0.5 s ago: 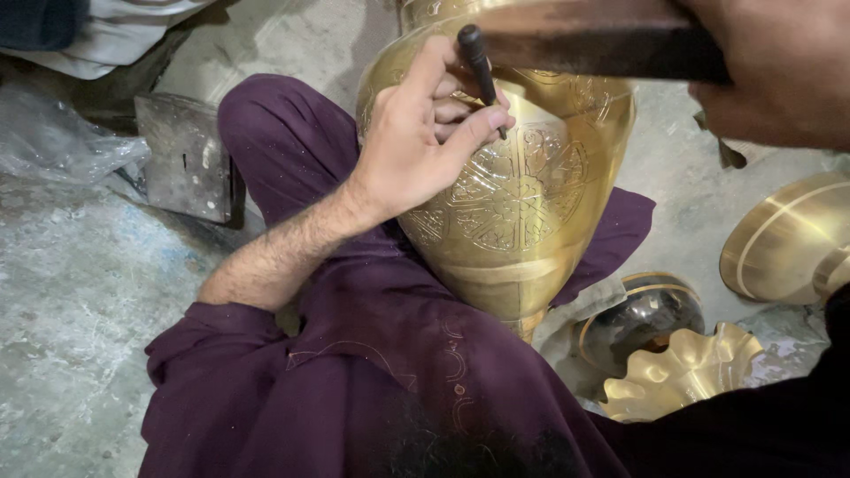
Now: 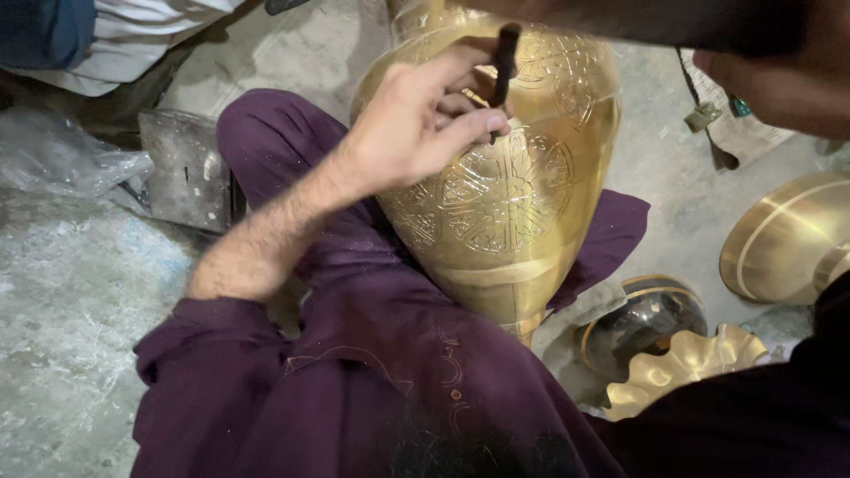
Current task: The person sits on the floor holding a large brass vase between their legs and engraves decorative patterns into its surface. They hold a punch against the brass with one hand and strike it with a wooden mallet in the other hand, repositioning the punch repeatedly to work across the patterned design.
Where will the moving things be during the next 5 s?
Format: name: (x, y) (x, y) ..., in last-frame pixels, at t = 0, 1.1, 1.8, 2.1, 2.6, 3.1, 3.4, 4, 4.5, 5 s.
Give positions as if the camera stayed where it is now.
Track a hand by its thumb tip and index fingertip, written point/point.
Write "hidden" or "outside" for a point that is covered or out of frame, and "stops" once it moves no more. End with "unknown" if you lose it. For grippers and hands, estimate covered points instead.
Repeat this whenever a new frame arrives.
dark metal punch: (502, 80) (582, 156) (563, 149) (554, 209) (563, 192) (563, 128) (539, 89) (475, 68) (359, 92) (413, 154)
wooden mallet stick: (651, 19) (754, 212) (629, 182) (730, 326) (743, 302) (728, 162) (818, 95) outside (695, 132) (616, 199)
large engraved brass vase: (494, 173) (494, 173) (494, 173) (494, 173) (494, 173) (494, 173) (494, 173) (494, 173) (494, 170) (503, 196)
left hand: (493, 116)/(499, 55) (529, 167)/(598, 157) (515, 163)/(586, 143) (509, 202)/(572, 227) (515, 194)/(581, 203) (518, 150)/(580, 101) (507, 124)/(543, 62) (476, 105)/(477, 42) (380, 114)/(359, 77) (429, 178)/(412, 142)
right hand: (691, 62)/(713, 39) (636, 236)/(687, 216) (614, 223)/(656, 195) (631, 265)/(689, 260) (635, 263)/(678, 259) (686, 202)/(752, 185) (720, 140)/(751, 122) (675, 45)/outside (633, 171)/(671, 151) (574, 205)/(595, 191)

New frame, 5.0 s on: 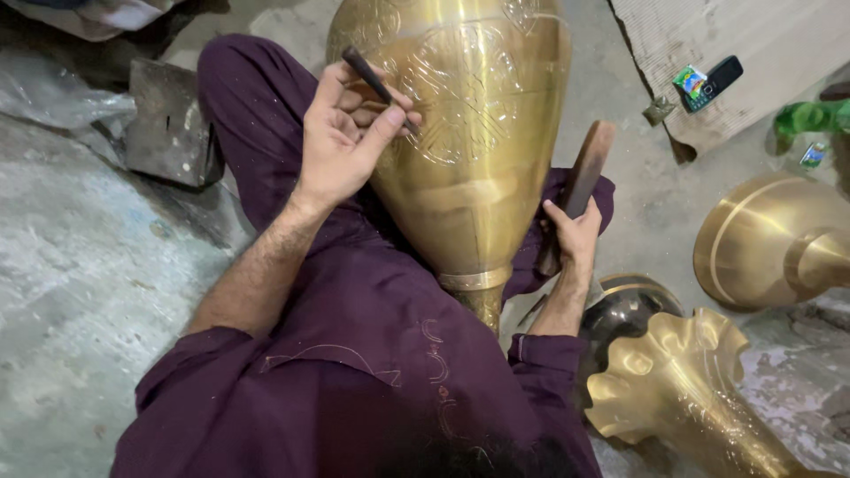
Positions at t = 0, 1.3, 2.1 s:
dark metal punch: (379, 88) (393, 21) (419, 37)
wooden mallet stick: (580, 186) (593, 183) outside
large engraved brass vase: (458, 119) (457, 108) (445, 105)
left hand: (394, 113)/(378, 76) (418, 52)/(395, 4) (440, 55)/(409, 17)
right hand: (541, 192)/(561, 180) (559, 196)/(577, 180) (632, 5)/outside

